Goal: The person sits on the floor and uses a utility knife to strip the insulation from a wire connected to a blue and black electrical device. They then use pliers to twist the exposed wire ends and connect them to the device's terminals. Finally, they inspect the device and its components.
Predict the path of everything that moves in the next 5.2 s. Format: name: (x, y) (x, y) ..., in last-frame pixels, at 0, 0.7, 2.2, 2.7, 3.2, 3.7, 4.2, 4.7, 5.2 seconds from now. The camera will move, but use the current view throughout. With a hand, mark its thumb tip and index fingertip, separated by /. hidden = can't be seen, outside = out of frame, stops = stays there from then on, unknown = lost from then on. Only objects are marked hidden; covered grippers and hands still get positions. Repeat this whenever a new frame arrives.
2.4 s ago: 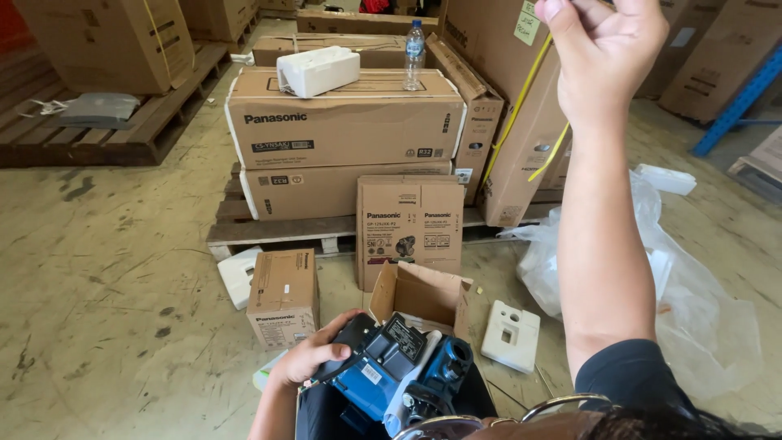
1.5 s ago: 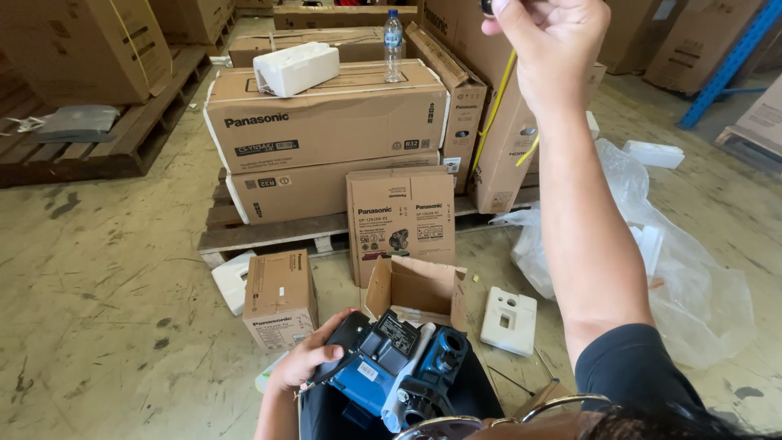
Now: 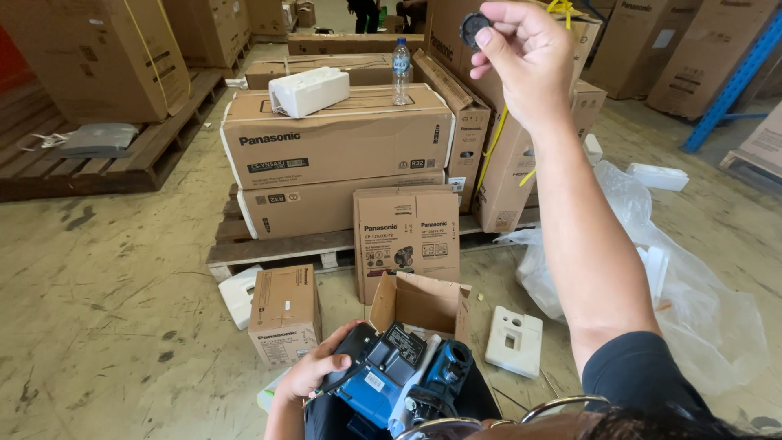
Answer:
blue and black water pump: (397, 379) (392, 379) (402, 369) (406, 375) (408, 359) (405, 364) (401, 358) (406, 363) (409, 361)
left hand: (349, 358)/(369, 323) (348, 359)/(369, 325) (357, 351)/(376, 319) (363, 357)/(376, 315) (363, 353)/(374, 312) (364, 349)/(370, 314) (361, 339)/(372, 313) stops
right hand: (481, 33)/(483, 11) (501, 32)/(504, 29) (494, 368)/(461, 353) (508, 332)/(491, 356) (471, 360)/(462, 350) (459, 339)/(450, 327) (452, 325)/(446, 331) (457, 327)/(451, 331) (462, 329)/(453, 330)

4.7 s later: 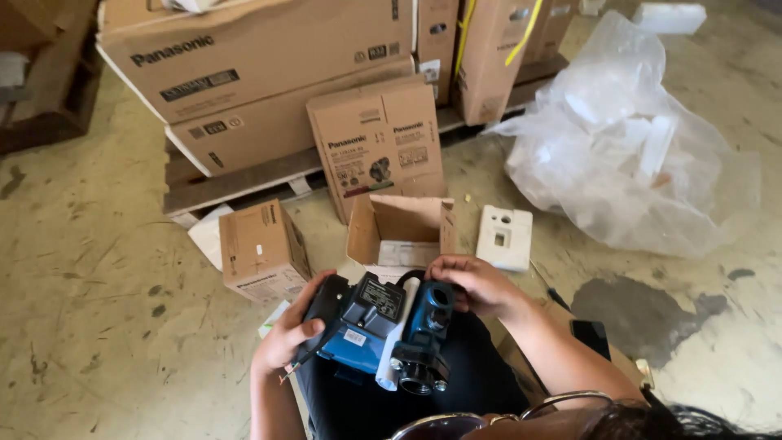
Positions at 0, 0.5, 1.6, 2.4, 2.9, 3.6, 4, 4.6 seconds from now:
blue and black water pump: (381, 330) (384, 329) (381, 326) (371, 338) (381, 338) (380, 328) (390, 335) (396, 357)
left hand: (323, 324)/(335, 275) (325, 320)/(337, 271) (332, 323)/(342, 266) (308, 348)/(329, 273) (316, 344)/(332, 274) (322, 337)/(333, 271) (343, 351)/(331, 279) (365, 391)/(334, 309)
right hand: (436, 278)/(430, 281) (442, 279)/(432, 282) (450, 313)/(435, 300) (422, 266)/(417, 285) (443, 320)/(438, 293) (445, 309)/(427, 279) (467, 316)/(450, 296) (452, 315)/(445, 313)

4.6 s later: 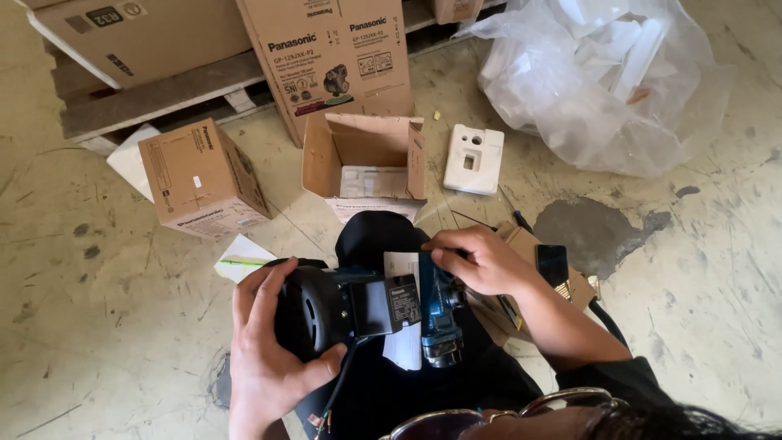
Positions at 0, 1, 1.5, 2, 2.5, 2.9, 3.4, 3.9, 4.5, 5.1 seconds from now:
blue and black water pump: (370, 308) (337, 260) (280, 291) (267, 304) (269, 317) (282, 312) (366, 280) (386, 291) (389, 293) (440, 256)
left hand: (338, 351)/(292, 262) (277, 244)/(285, 195) (204, 228)/(231, 214) (193, 210)/(220, 203) (217, 229)/(243, 228) (235, 257)/(261, 258) (290, 282)/(312, 285) (325, 318)/(324, 302) (336, 348)/(305, 331) (447, 229)/(418, 203)
right hand: (432, 257)/(423, 253) (414, 226)/(394, 204) (291, 252)/(286, 249) (236, 283)/(248, 302) (292, 354)/(275, 328) (311, 330)/(303, 304) (405, 210)/(398, 197) (422, 203)/(415, 199) (431, 209)/(418, 206) (454, 208)/(441, 203)

